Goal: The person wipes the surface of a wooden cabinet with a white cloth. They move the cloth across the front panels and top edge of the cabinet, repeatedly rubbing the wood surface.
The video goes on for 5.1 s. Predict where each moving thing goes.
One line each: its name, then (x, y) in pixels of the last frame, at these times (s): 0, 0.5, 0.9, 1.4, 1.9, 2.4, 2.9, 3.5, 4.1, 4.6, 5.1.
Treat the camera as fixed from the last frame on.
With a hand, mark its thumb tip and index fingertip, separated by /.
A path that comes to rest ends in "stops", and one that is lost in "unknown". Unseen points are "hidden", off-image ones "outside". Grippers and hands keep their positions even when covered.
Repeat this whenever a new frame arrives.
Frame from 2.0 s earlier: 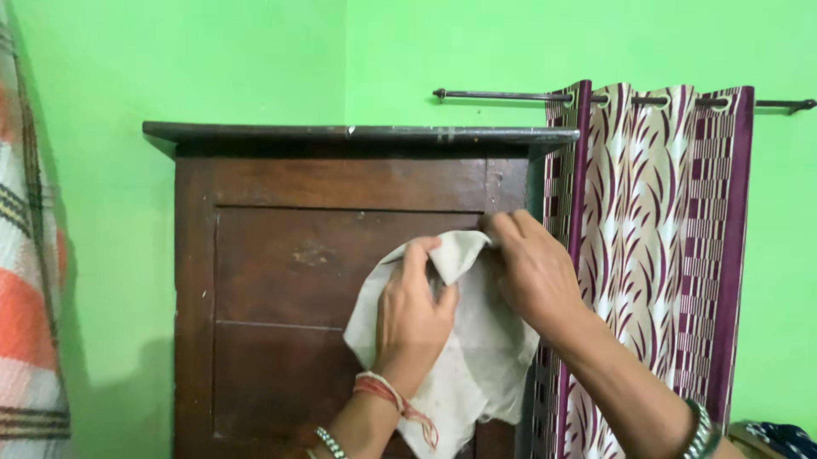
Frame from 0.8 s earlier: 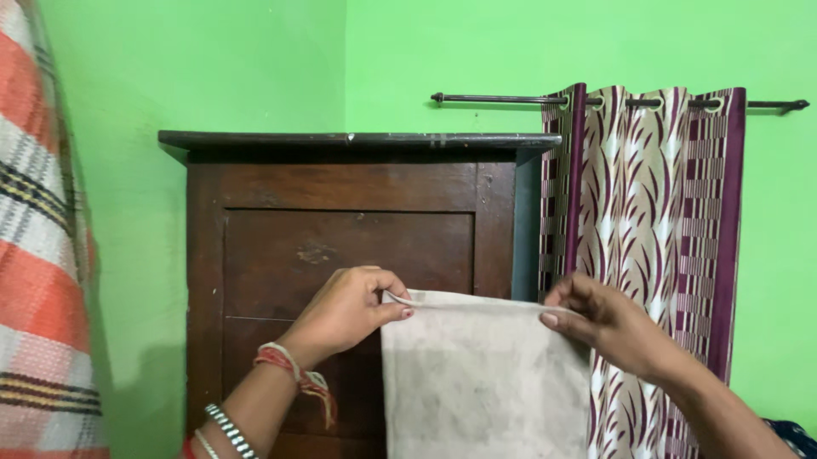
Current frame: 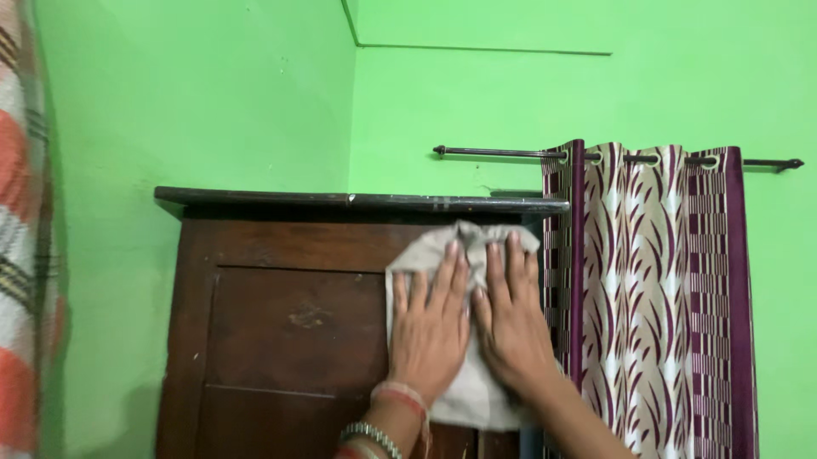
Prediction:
white cloth: (467, 326) (500, 221) (479, 238) (364, 240) (241, 242) (294, 231) (479, 232) (491, 231) (270, 235) (219, 241) (317, 226)
left hand: (462, 312)/(455, 259) (506, 210)/(504, 154) (472, 194)/(457, 176) (345, 200)/(331, 178) (200, 174)/(206, 182) (252, 173)/(262, 172) (451, 174)/(451, 174) (458, 171)/(459, 170) (216, 173)/(229, 176) (175, 177)/(185, 186) (269, 166)/(283, 168)
right hand: (477, 298)/(498, 250) (520, 205)/(528, 169) (471, 210)/(498, 177) (378, 187)/(386, 178) (232, 178)/(238, 178) (309, 188)/(319, 175) (476, 205)/(510, 185) (482, 203)/(503, 185) (261, 202)/(280, 180) (199, 202)/(216, 188) (315, 198)/(336, 178)

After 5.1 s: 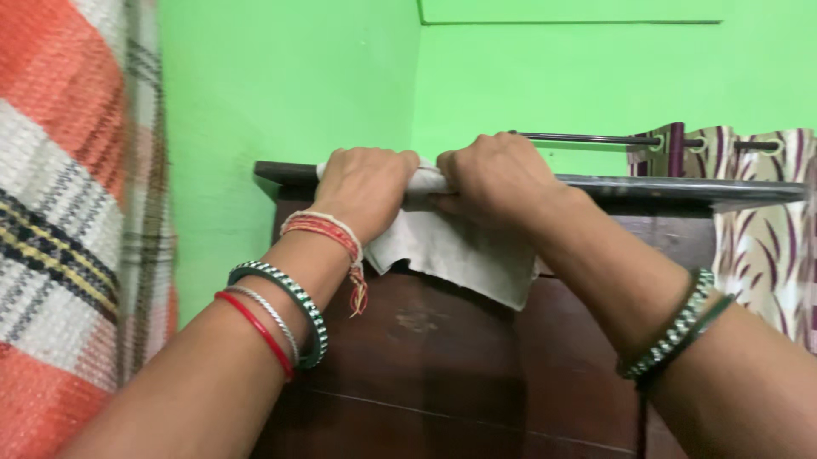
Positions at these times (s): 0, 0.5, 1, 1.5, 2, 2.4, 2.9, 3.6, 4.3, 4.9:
white cloth: (440, 237) (612, 249) (706, 255) (545, 247) (358, 243) (317, 250) (389, 273) (603, 284) outside (624, 306)
left hand: (395, 172)/(405, 174) (565, 187)/(567, 184) (662, 182)/(666, 175) (491, 186)/(508, 176) (316, 188)/(320, 173) (279, 244)/(269, 196) (373, 277)/(350, 221) (587, 310)/(593, 237) outside (620, 304)/(614, 238)
right hand: (442, 206)/(464, 185) (609, 219)/(643, 197) (690, 216)/(706, 178) (525, 211)/(555, 194) (345, 192)/(349, 180) (296, 260)/(289, 196) (383, 282)/(370, 215) (600, 310)/(618, 240) outside (627, 297)/(629, 240)

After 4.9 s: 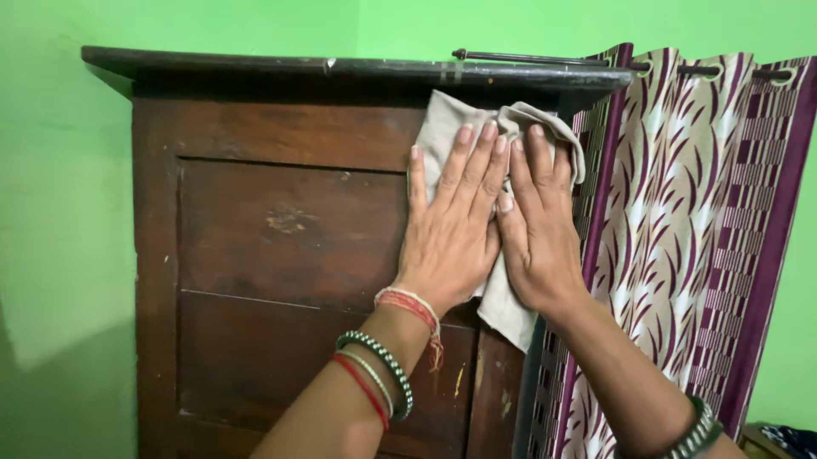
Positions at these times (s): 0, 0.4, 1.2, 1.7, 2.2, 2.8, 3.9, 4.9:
white cloth: (500, 210) (483, 322) (478, 414) (482, 275) (467, 408) (493, 186) (247, 181) (120, 285)
left hand: (499, 209)/(500, 137) (484, 328)/(476, 267) (482, 454)/(473, 389) (479, 268)/(476, 209) (465, 438)/(462, 385) (480, 172)/(490, 86) (224, 165)/(201, 77) (99, 298)/(50, 236)
right hand: (504, 201)/(516, 141) (488, 323)/(494, 275) (475, 444)/(486, 397) (480, 263)/(491, 211) (464, 432)/(475, 388) (488, 166)/(506, 96) (239, 160)/(221, 83) (69, 300)/(38, 223)

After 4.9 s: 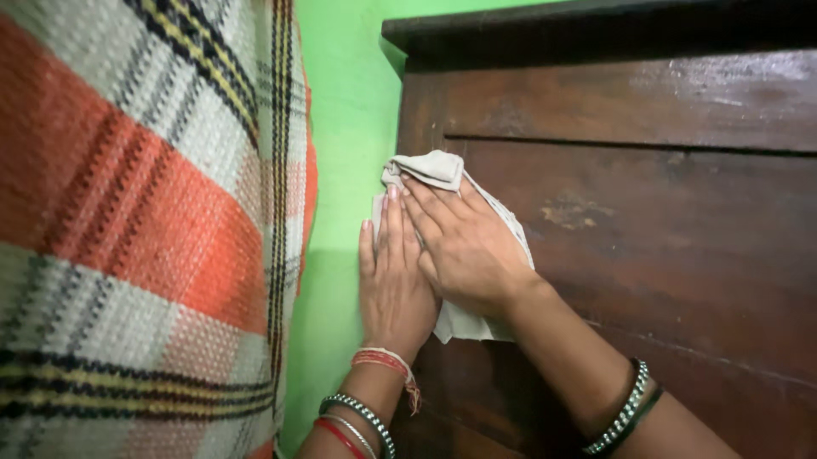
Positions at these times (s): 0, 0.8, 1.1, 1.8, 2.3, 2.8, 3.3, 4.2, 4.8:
white cloth: (449, 245) (453, 379) (472, 421) outside outside outside outside outside (444, 392)
left hand: (427, 253)/(403, 200) (431, 381)/(406, 326) (449, 440)/(430, 376) outside outside outside/(449, 420) outside outside (424, 389)/(415, 357)
right hand: (422, 252)/(408, 189) (430, 385)/(417, 327) (441, 445)/(438, 375) outside outside outside/(461, 440) outside outside (444, 409)/(430, 373)

